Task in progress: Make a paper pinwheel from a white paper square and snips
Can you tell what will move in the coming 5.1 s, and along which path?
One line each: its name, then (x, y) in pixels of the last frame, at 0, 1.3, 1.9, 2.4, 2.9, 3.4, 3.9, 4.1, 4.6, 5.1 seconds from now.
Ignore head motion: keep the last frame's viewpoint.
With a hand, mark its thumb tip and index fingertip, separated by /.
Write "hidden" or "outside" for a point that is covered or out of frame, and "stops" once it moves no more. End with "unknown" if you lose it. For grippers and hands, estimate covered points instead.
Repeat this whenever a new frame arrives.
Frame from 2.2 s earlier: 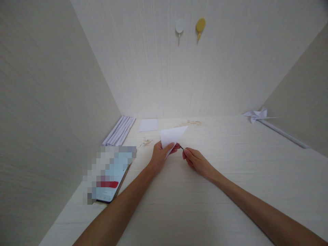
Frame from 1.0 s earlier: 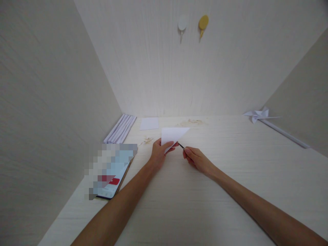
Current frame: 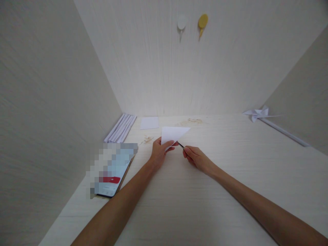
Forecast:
folded white paper triangle: (172, 135) (172, 135) (172, 135) (172, 137) (172, 137) (172, 137) (180, 143) (180, 142) (177, 139) (178, 143)
metal thread snips: (184, 148) (185, 148) (185, 149) (188, 147) (185, 150) (191, 144) (201, 141) (200, 140) (197, 142) (193, 144)
left hand: (175, 141)/(173, 138) (175, 141)/(174, 138) (175, 142)/(174, 139) (176, 141)/(176, 138) (176, 142)/(174, 138) (176, 143)/(175, 139) (185, 150)/(184, 146) (185, 151)/(184, 148) (181, 145)/(180, 144) (181, 145)/(180, 146)
right hand: (183, 147)/(185, 158) (183, 147)/(186, 158) (184, 148)/(187, 158) (186, 145)/(188, 155) (186, 147)/(187, 158) (190, 142)/(189, 151) (190, 143)/(192, 148) (190, 143)/(193, 148) (186, 146)/(189, 149) (185, 148)/(188, 154)

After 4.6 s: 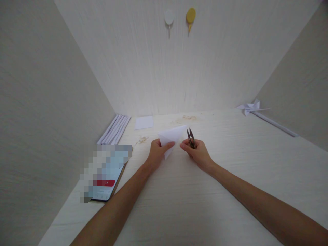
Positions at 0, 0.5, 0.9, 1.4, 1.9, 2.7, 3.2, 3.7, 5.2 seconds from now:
metal thread snips: (191, 139) (187, 141) (185, 142) (185, 142) (186, 149) (187, 151) stops
right hand: (180, 144)/(184, 147) (179, 146)/(182, 151) (179, 146)/(181, 151) (179, 146)/(179, 149) (183, 145)/(185, 158) (184, 150)/(189, 159) stops

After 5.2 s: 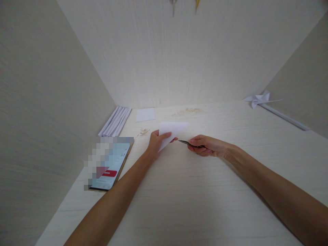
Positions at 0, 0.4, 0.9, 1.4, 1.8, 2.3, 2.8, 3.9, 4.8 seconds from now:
metal thread snips: (191, 144) (191, 144) (190, 144) (190, 142) (191, 143) (191, 143) (191, 143) (191, 144) (183, 113)
left hand: (174, 133)/(173, 132) (174, 133)/(173, 133) (174, 133)/(173, 134) (173, 133)/(173, 132) (174, 133)/(173, 132) (175, 133)/(173, 133) (174, 133)/(173, 134) (174, 134)/(173, 136) (167, 129)/(168, 130)
right hand: (186, 142)/(192, 150) (187, 142)/(192, 150) (186, 142)/(191, 151) (187, 141)/(191, 150) (187, 140)/(191, 150) (187, 141)/(192, 150) (186, 141)/(192, 150) (186, 142)/(192, 150) (182, 115)/(182, 114)

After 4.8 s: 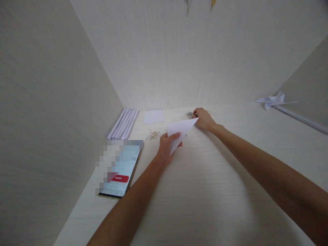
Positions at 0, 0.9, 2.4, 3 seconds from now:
folded white paper triangle: (179, 131) (180, 131) (195, 134) (199, 137)
metal thread snips: (193, 115) (193, 114) (202, 114) (202, 114)
left hand: (182, 133)/(182, 134) (182, 133)/(183, 133) (194, 138)/(198, 140) (197, 138)/(201, 141)
right hand: (192, 117)/(192, 116) (193, 114)/(191, 114) (208, 128)/(201, 129) (207, 128)/(201, 131)

